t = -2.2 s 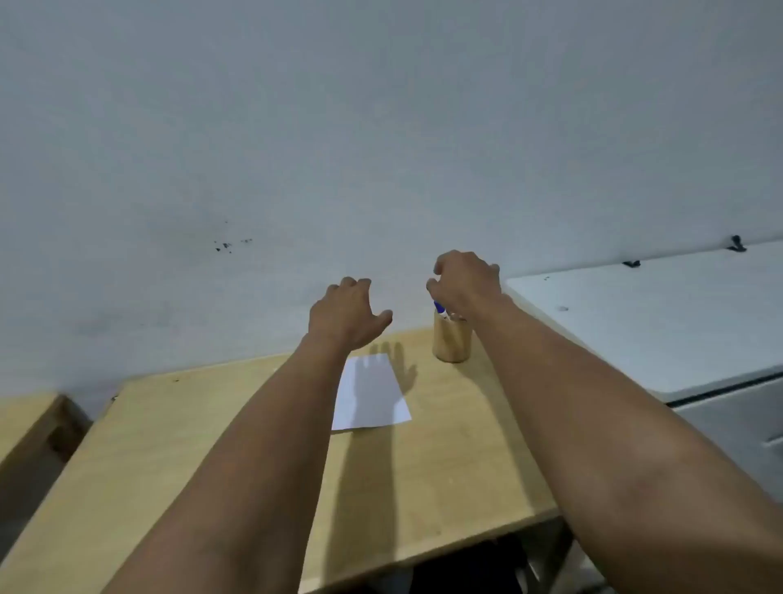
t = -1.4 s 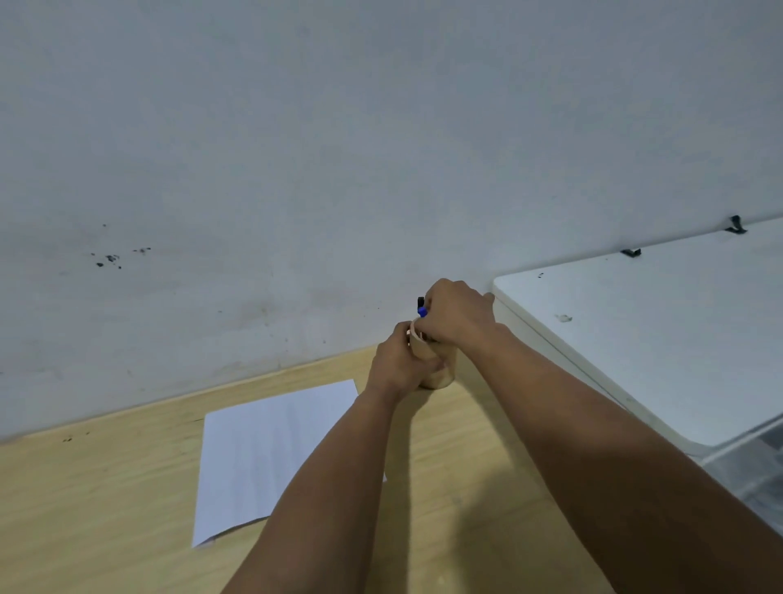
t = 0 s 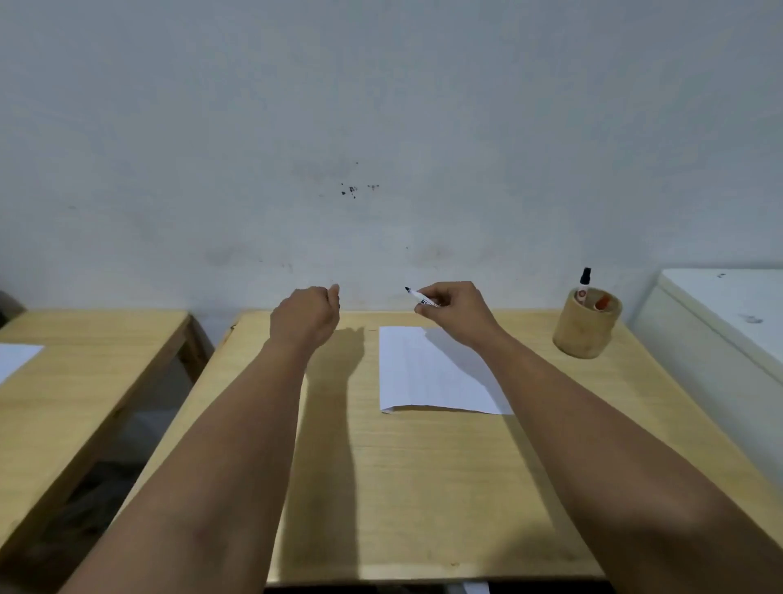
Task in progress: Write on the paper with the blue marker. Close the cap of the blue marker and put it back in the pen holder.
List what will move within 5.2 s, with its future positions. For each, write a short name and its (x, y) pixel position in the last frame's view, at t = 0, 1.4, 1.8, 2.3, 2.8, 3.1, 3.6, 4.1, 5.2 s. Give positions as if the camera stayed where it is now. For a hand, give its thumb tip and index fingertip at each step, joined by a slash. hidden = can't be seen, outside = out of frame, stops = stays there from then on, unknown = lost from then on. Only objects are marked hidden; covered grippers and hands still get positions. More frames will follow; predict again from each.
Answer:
blue marker: (431, 303) (419, 310) (409, 325) (404, 321) (426, 304) (449, 295) (439, 317) (467, 303) (606, 285)
blue marker cap: hidden (344, 348) (344, 348) (344, 348) (344, 348) (358, 332) (383, 302) (434, 289) (611, 265)
left hand: (331, 285)/(326, 316) (398, 384)/(392, 357) (395, 388)/(381, 358) (394, 389)/(381, 354) (394, 389)/(380, 366) (369, 349)/(360, 336) (379, 292)/(383, 295) (430, 280)/(434, 287) (604, 337)/(582, 295)
right hand: (422, 311)/(416, 305) (392, 302)/(395, 323) (382, 323)/(388, 335) (380, 326)/(386, 337) (393, 292)/(406, 309) (455, 280)/(436, 288) (445, 323)/(446, 316) (469, 306)/(473, 300) (603, 290)/(609, 289)

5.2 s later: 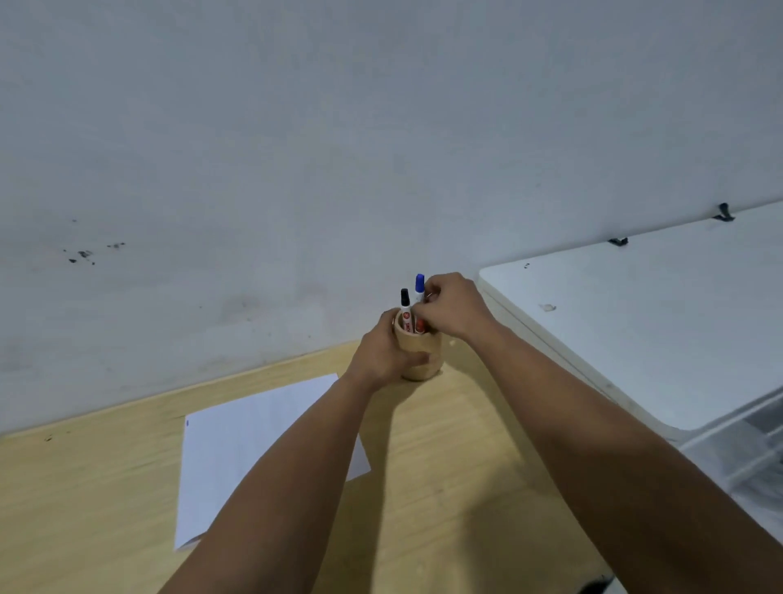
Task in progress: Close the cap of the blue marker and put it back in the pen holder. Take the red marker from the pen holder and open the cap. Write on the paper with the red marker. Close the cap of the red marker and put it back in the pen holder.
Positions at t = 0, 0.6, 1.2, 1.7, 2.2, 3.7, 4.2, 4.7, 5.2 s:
blue marker: (421, 304) (413, 331) stops
blue marker cap: (420, 283) (412, 322) stops
red marker: (420, 329) (424, 307) (429, 279) (271, 380) (193, 398) (222, 402) (217, 402) (230, 364) (233, 396)
red marker cap: (420, 327) (433, 287) (451, 237) (217, 361) hidden (118, 456) (118, 456) (129, 438) (140, 420)
left hand: (430, 358)/(407, 316) (425, 361)/(404, 322) (407, 350)/(377, 300) (202, 310)/(220, 355) (39, 366)/(71, 406) (192, 499)/(173, 458) (191, 499)/(173, 457) (178, 472)/(149, 449) (130, 420)/(143, 410)
right hand: (420, 310)/(423, 309) (425, 305)/(425, 314) (432, 233)/(435, 260) (251, 366)/(243, 371) (191, 400)/(186, 398) (195, 408)/(208, 425) (194, 413)/(201, 430) (234, 335)/(212, 358) (244, 403)/(247, 391)

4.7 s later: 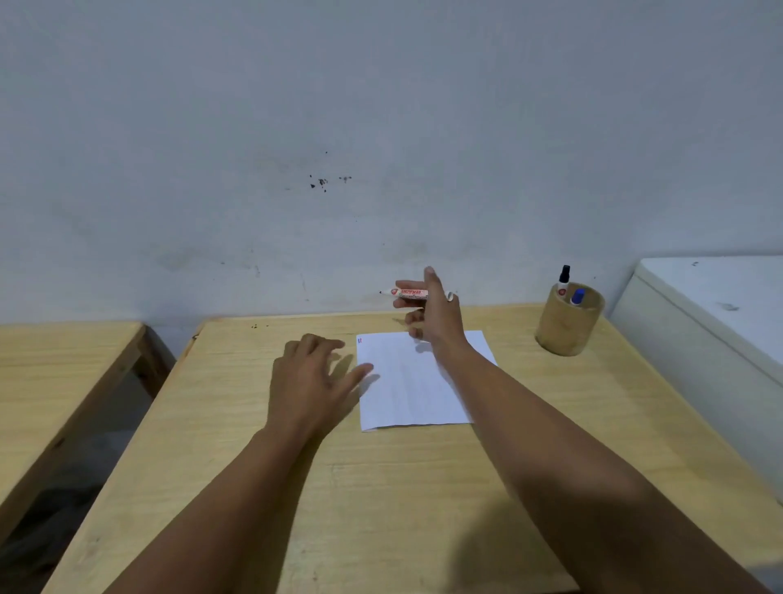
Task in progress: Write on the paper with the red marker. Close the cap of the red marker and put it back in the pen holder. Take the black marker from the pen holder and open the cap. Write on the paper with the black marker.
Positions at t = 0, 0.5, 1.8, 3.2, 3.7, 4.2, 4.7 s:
red marker: (416, 294) (421, 321) (614, 225) (588, 303) stops
red marker cap: (331, 336) (342, 323) (621, 182) (593, 292) stops
black marker: (562, 290) (562, 290) (562, 290) (576, 221) (420, 327) (404, 325) (427, 289)
black marker cap: (565, 273) (565, 273) (565, 273) (570, 169) (385, 307) hidden hidden
left hand: (368, 370)/(342, 348) (334, 321)/(341, 317) (540, 275)/(520, 245) (519, 244)/(500, 237) (380, 270)/(379, 319) (312, 333)/(291, 343) (366, 349)/(349, 335)
right hand: (422, 270)/(398, 287) (425, 329)/(427, 320) (604, 235)/(603, 219) (558, 182)/(552, 180) (392, 320)/(388, 318) (394, 309)/(396, 299) (404, 288)/(401, 286)

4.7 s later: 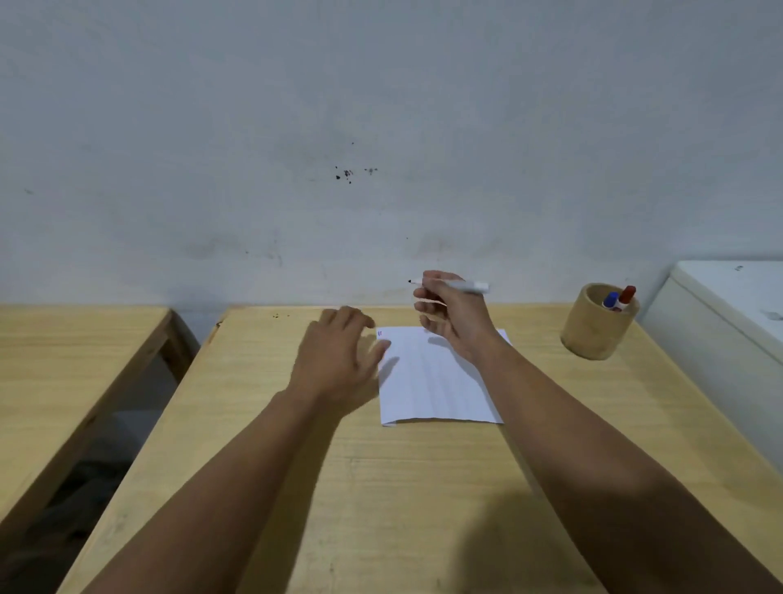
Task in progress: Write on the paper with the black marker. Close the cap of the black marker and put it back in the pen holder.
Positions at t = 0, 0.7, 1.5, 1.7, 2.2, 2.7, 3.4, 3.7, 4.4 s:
black marker: (450, 285) (417, 320) (418, 321) (449, 299) (429, 320) (449, 305) (497, 301) (565, 278) (647, 266)
black marker cap: hidden (326, 342) (326, 342) (326, 342) (328, 340) (412, 298) (487, 290) (601, 235) (692, 237)
left hand: (386, 344)/(369, 328) (389, 384)/(369, 352) (385, 389)/(376, 358) (403, 383)/(390, 351) (331, 341)/(336, 342) (392, 275)/(397, 276) (452, 268)/(451, 274) (553, 210)/(538, 214) (620, 336)/(591, 295)
right hand: (426, 283)/(424, 281) (394, 321)/(404, 336) (391, 307)/(397, 324) (423, 279)/(424, 294) (439, 323)/(439, 320) (453, 308)/(451, 298) (488, 304)/(488, 296) (538, 282)/(535, 269) (624, 272)/(624, 269)

